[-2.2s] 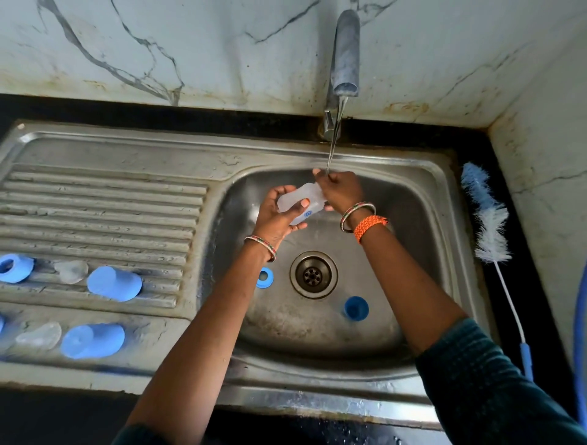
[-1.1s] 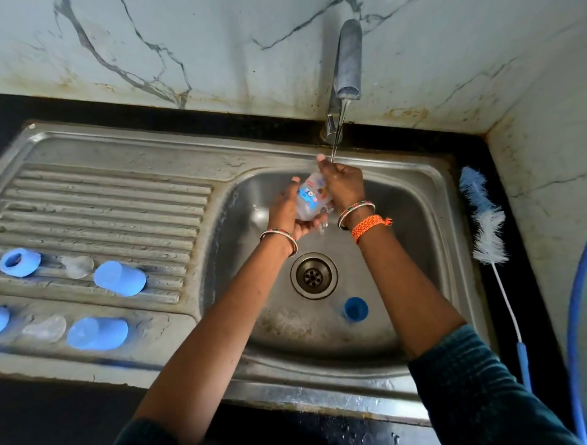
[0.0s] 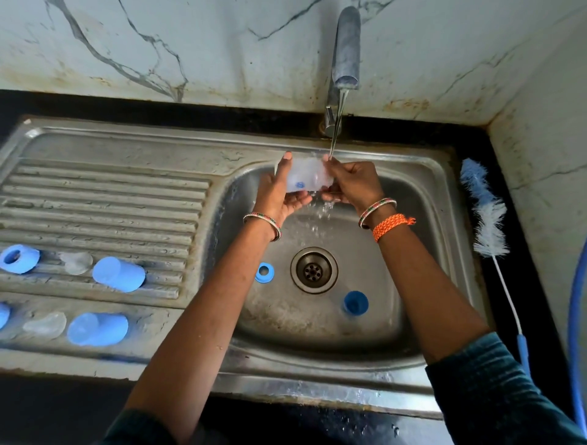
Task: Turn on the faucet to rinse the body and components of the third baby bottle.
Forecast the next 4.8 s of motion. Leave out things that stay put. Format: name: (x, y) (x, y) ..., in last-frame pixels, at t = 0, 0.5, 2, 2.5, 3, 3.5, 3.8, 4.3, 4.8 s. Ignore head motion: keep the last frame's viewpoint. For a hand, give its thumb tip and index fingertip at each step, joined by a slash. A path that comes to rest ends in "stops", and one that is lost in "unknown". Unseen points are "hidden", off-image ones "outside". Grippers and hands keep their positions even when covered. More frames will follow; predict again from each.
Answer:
clear plastic baby bottle body: (305, 172) (303, 173) (317, 170) (325, 176) (324, 171) (331, 170) (319, 169) (319, 180) (314, 191)
left hand: (291, 157)/(294, 173) (286, 160)/(293, 175) (293, 171)/(319, 180) (309, 172)/(331, 184) (304, 170)/(324, 180) (310, 154)/(328, 168) (309, 174)/(321, 175) (296, 161)/(298, 186) (280, 204)/(289, 205)
right hand: (323, 160)/(321, 176) (322, 162)/(316, 170) (302, 160)/(306, 158) (315, 154)/(316, 154) (311, 140)/(315, 152) (310, 149)/(317, 155) (299, 184)/(320, 148) (305, 175)/(319, 168) (302, 185)/(314, 180)

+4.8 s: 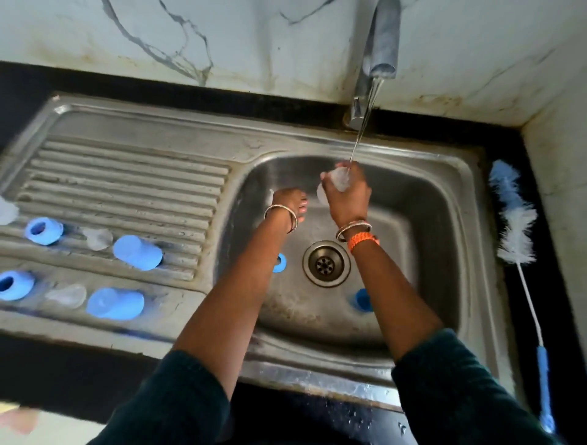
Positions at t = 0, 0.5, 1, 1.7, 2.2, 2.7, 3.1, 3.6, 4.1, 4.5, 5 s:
clear plastic baby bottle body: (334, 184) (353, 171) (340, 178) (328, 180) (334, 170) (340, 182) (327, 192) (347, 164) (331, 181) (334, 182) (337, 186)
left hand: (298, 195)/(307, 196) (343, 150)/(352, 160) (322, 167)/(348, 181) (318, 164)/(332, 172) (317, 166)/(334, 169) (298, 188)/(302, 181) (304, 196)/(315, 194) (315, 170)/(328, 172) (316, 170)/(333, 184) (308, 179)/(325, 183) (290, 196)/(302, 195)
right hand: (322, 177)/(334, 172) (353, 165)/(338, 167) (363, 150)/(363, 162) (330, 199)/(334, 188) (332, 166)/(342, 156) (329, 181)/(346, 171) (318, 185)/(333, 180) (355, 166)/(333, 167) (328, 177)/(335, 158) (332, 167)/(349, 157) (330, 176)/(345, 172)

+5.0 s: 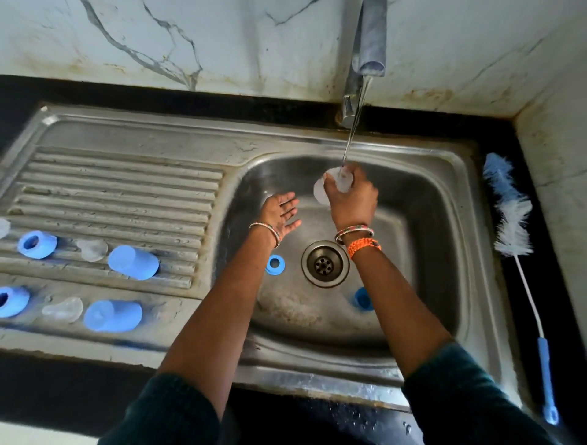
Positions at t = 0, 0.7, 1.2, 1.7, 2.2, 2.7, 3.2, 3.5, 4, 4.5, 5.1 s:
clear plastic baby bottle body: (332, 185) (343, 161) (336, 182) (176, 154) outside (11, 174) (5, 165) (7, 170) (11, 172) (7, 178) (7, 178)
left hand: (285, 197)/(297, 196) (304, 171)/(318, 165) (331, 183)/(327, 171) (129, 141)/(129, 140) outside outside outside outside outside (54, 123)/(43, 122) (265, 191)/(266, 189)
right hand: (324, 176)/(339, 171) (350, 171)/(333, 164) (347, 163)/(327, 177) (155, 136)/(159, 141) outside outside outside outside outside (143, 162)/(135, 162) (267, 223)/(280, 212)

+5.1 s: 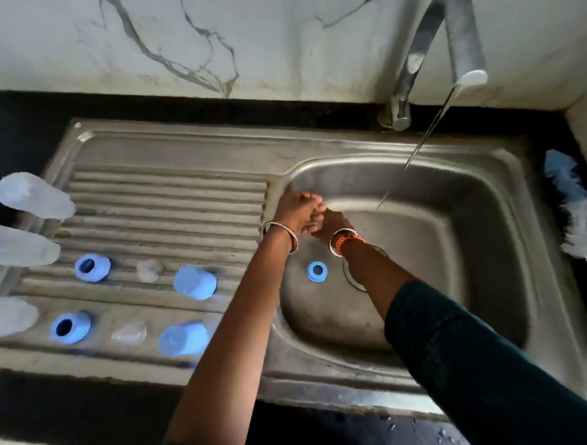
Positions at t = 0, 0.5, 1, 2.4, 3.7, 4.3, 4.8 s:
blue bottle screw ring: (316, 272) (318, 266) (395, 189) (406, 170) (400, 167) (390, 159) (390, 156)
left hand: (317, 201)/(321, 201) (318, 235)/(318, 236) (389, 174)/(394, 177) (395, 166)/(395, 179) (392, 164)/(399, 182) (376, 145)/(397, 170) (375, 136)/(388, 161)
right hand: (307, 230)/(318, 218) (310, 266)/(324, 253) (393, 168)/(386, 178) (413, 141)/(407, 168) (405, 146)/(406, 172) (408, 194)/(385, 169) (400, 236)/(369, 205)

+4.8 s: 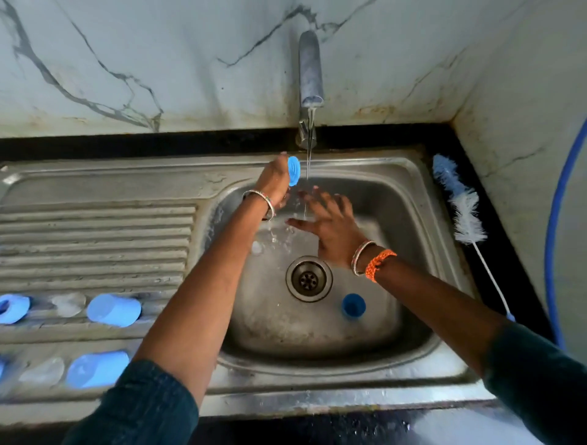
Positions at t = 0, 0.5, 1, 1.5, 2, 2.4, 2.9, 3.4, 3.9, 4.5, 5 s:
blue bottle screw ring: (293, 171) (306, 193) (312, 181) (301, 197) (309, 183) (305, 174) (323, 183) (301, 187) (309, 195) (313, 184) (301, 175)
left hand: (281, 155)/(294, 175) (301, 182)/(302, 203) (300, 172)/(321, 191) (284, 170)/(302, 201) (299, 172)/(309, 191) (303, 181)/(304, 201) (318, 174)/(300, 187) (300, 190)/(303, 181) (305, 184)/(309, 177) (295, 175)/(309, 180) (291, 166)/(308, 172)
right hand: (318, 242)/(287, 216) (308, 187)/(323, 198) (314, 183)/(315, 204) (300, 190)/(308, 188) (311, 180)/(326, 195) (304, 190)/(309, 167) (327, 156)/(316, 193) (294, 186)/(297, 178) (309, 162)/(308, 197) (298, 192)/(313, 175) (301, 170)/(303, 157)

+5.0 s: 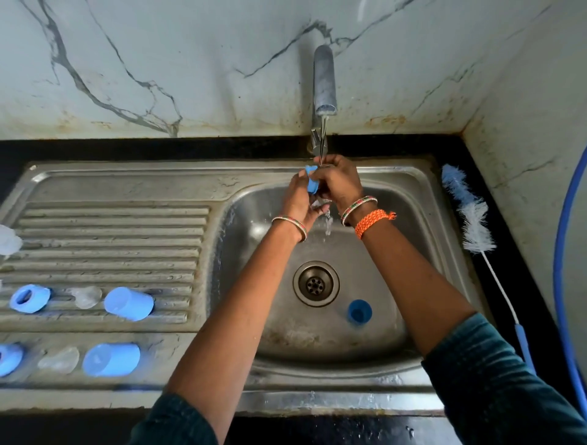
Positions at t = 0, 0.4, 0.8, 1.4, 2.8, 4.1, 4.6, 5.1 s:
blue bottle screw ring: (312, 180) (306, 176) (325, 186) (295, 221) (53, 251) stops
clear silicone bottle nipple: hidden hidden (264, 250) (264, 250) (264, 250) (325, 187) (318, 185) (312, 183)
left hand: (302, 172)/(319, 178) (305, 172)/(321, 193) (315, 188)/(317, 186) (280, 225)/(277, 219) (78, 225)/(84, 219) (320, 178)/(318, 179) (314, 184)/(313, 185) (304, 171)/(313, 188)
right hand: (311, 175)/(313, 163) (301, 178)/(303, 167) (324, 165)/(319, 174) (286, 232)/(296, 214) (161, 205)/(162, 204) (318, 167)/(310, 180) (306, 163)/(314, 190) (312, 160)/(315, 188)

